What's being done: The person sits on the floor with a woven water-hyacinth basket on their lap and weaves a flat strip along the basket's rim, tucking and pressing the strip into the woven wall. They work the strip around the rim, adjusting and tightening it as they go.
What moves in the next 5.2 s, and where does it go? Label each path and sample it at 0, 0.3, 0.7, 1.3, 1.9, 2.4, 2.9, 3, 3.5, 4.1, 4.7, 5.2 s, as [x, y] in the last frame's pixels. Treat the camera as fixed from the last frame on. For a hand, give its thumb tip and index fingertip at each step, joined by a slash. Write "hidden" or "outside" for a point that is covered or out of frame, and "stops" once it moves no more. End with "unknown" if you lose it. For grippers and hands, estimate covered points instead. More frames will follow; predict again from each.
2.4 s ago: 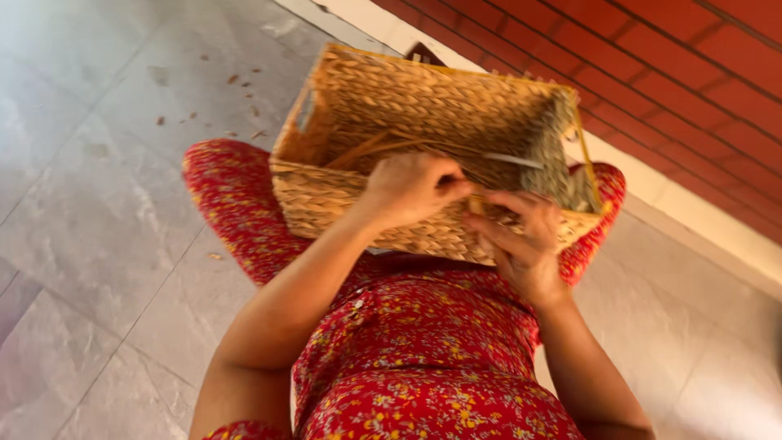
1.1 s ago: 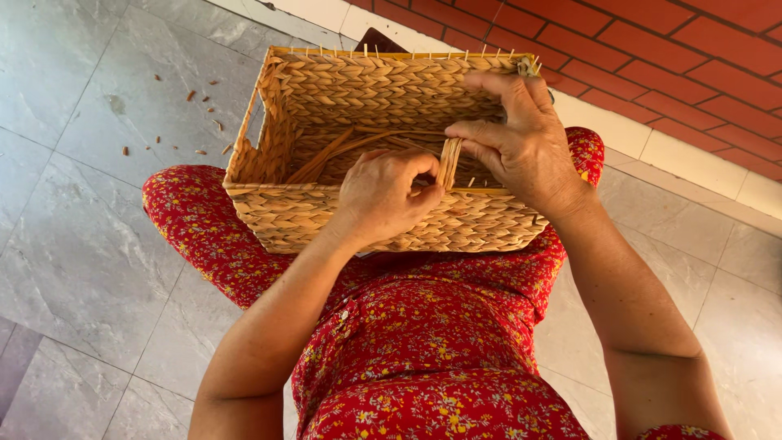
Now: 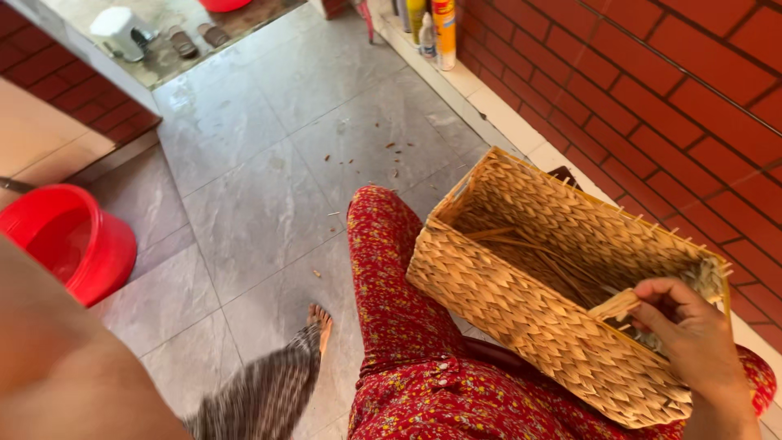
woven water-hyacinth basket: [568, 284] [562, 274] [558, 272] [557, 268] [556, 266] [556, 267] [557, 268] [556, 268] [554, 268] [553, 269] [558, 269] [560, 270]
short flat tan strip: [615, 306] [616, 301] [596, 317] [596, 318] [589, 313] [590, 317] [598, 312] [599, 310] [594, 316] [597, 318] stops
right hand: [634, 301]/[633, 286] [635, 298]/[636, 284] [615, 319]/[622, 307] [608, 322]/[617, 315] [603, 315]/[604, 309] [595, 327]/[590, 323] [623, 351]/[636, 332] [637, 336]/[652, 314] [611, 326]/[609, 315] [624, 342]/[629, 318] [588, 351]/[603, 348] [587, 358]/[596, 346]

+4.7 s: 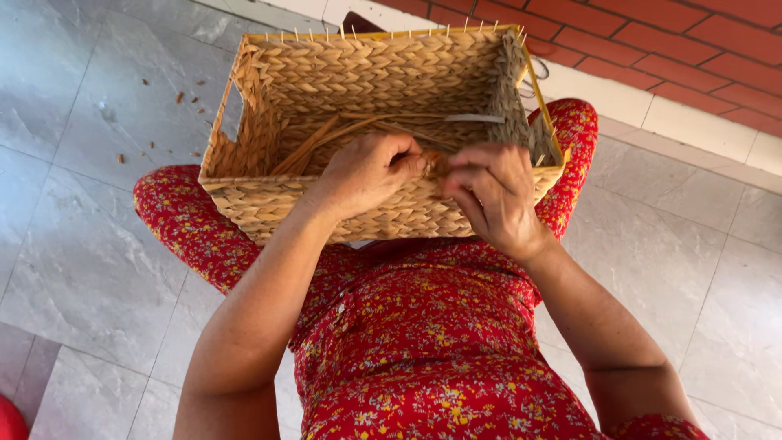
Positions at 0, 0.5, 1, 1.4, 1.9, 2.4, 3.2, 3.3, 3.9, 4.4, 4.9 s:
short flat tan strip: [437, 164] [438, 167] [448, 195] [449, 145] [445, 166] [441, 177] [450, 176] [449, 176] [451, 183] [445, 181] [443, 179]
left hand: [424, 162]/[417, 161] [425, 171]/[417, 156] [424, 190]/[438, 178] [446, 179]/[428, 176] [455, 193]/[434, 175] [452, 197]/[433, 176] [438, 176]/[437, 144] [437, 174]/[437, 143] [436, 174]/[432, 160] [434, 184]/[433, 169] [440, 183]/[439, 172]
right hand: [447, 195]/[454, 186] [449, 202]/[449, 188] [456, 227]/[454, 219] [463, 127]/[454, 102] [456, 159]/[450, 144] [457, 171]/[454, 158] [468, 172]/[460, 159] [473, 183]/[468, 162] [459, 199]/[468, 191] [454, 200]/[458, 190] [450, 176]/[458, 174]

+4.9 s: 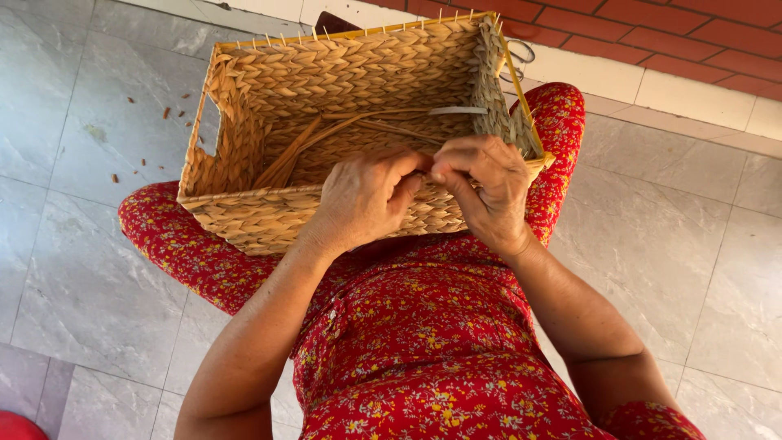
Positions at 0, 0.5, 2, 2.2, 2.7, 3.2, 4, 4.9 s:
short flat tan strip: [428, 175] [425, 153] [435, 145] [436, 140] [426, 163] [426, 190] [427, 235] [446, 195]
long pale-tipped flat strip: [364, 115] [364, 115] [364, 115] [364, 115] [364, 115] [364, 115] [364, 115] [486, 86]
left hand: [425, 179]/[424, 168] [440, 165]/[422, 166] [325, 197]/[289, 189] [344, 203]/[316, 182] [408, 196]/[384, 180] [367, 209]/[358, 195] [418, 220]/[417, 215] [439, 194]/[432, 189]
right hand: [434, 171]/[442, 168] [440, 158]/[433, 141] [432, 151]/[440, 149] [436, 147]/[441, 146] [427, 154]/[434, 151] [398, 190]/[417, 173] [502, 110]/[493, 99] [604, 16]/[600, 6]

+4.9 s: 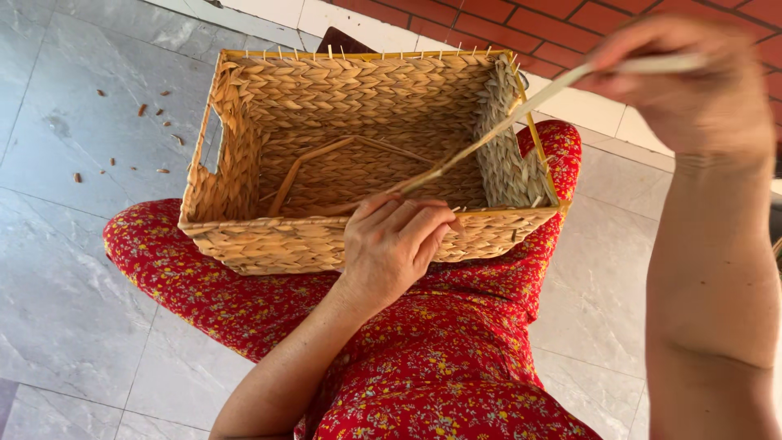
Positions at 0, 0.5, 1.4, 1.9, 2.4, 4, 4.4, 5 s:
short flat tan strip: [456, 225] [454, 215] [452, 224] [452, 223] [446, 186] [461, 186] [454, 186] [449, 182]
long pale-tipped flat strip: [501, 126] [483, 158] [456, 206] [456, 202] [473, 202] [549, 82] [535, 96] [397, 41]
left hand: [449, 223]/[443, 218] [441, 212]/[442, 203] [421, 209]/[441, 196] [445, 201]/[441, 197] [445, 193]/[436, 196] [451, 189]/[444, 192] [443, 191]/[433, 194] [441, 194]/[427, 190]

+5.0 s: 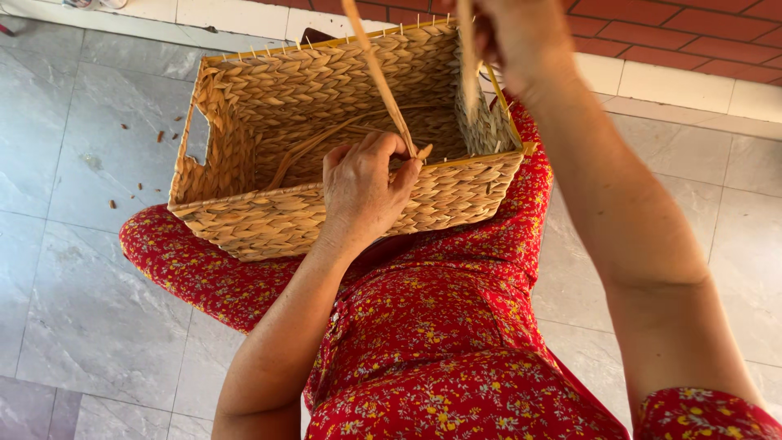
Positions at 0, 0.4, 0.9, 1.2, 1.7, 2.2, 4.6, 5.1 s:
long pale-tipped flat strip: [357, 24] [345, 33] [308, 30] [300, 41] [357, 103] [345, 86] [392, 45] [493, 35]
left hand: [418, 165]/[404, 164] [426, 177]/[409, 169] [422, 180]/[401, 155] [416, 172]/[401, 166] [416, 159]/[405, 164] [419, 156]/[405, 159] [434, 155]/[436, 162] [433, 144]/[429, 160]
right hand: outside [437, 26]/[442, 49] [415, 54]/[420, 74] [400, 82]/[404, 103] [431, 189]/[428, 173] [477, 216]/[482, 207] outside unknown

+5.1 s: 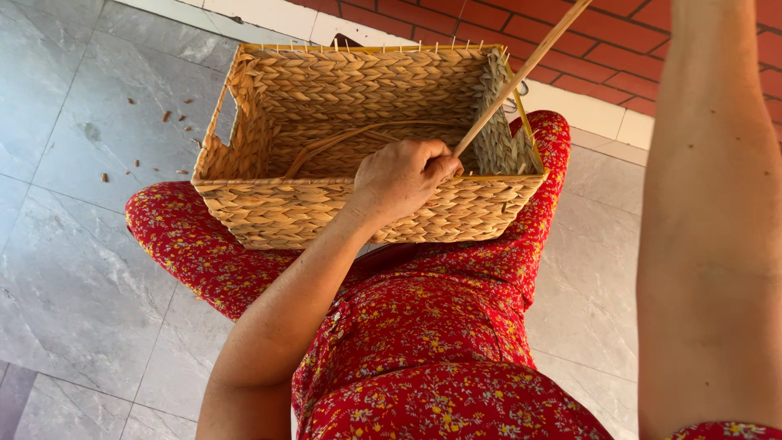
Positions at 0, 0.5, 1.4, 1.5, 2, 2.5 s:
long pale-tipped flat strip: [528, 67] [522, 51] [492, 86] [491, 90] [464, 90] [446, 104]
left hand: [455, 160]/[448, 175] [445, 169]/[445, 178] [450, 188]/[442, 174] [449, 192]/[442, 180] [440, 193]/[430, 174] [439, 186]/[438, 177]

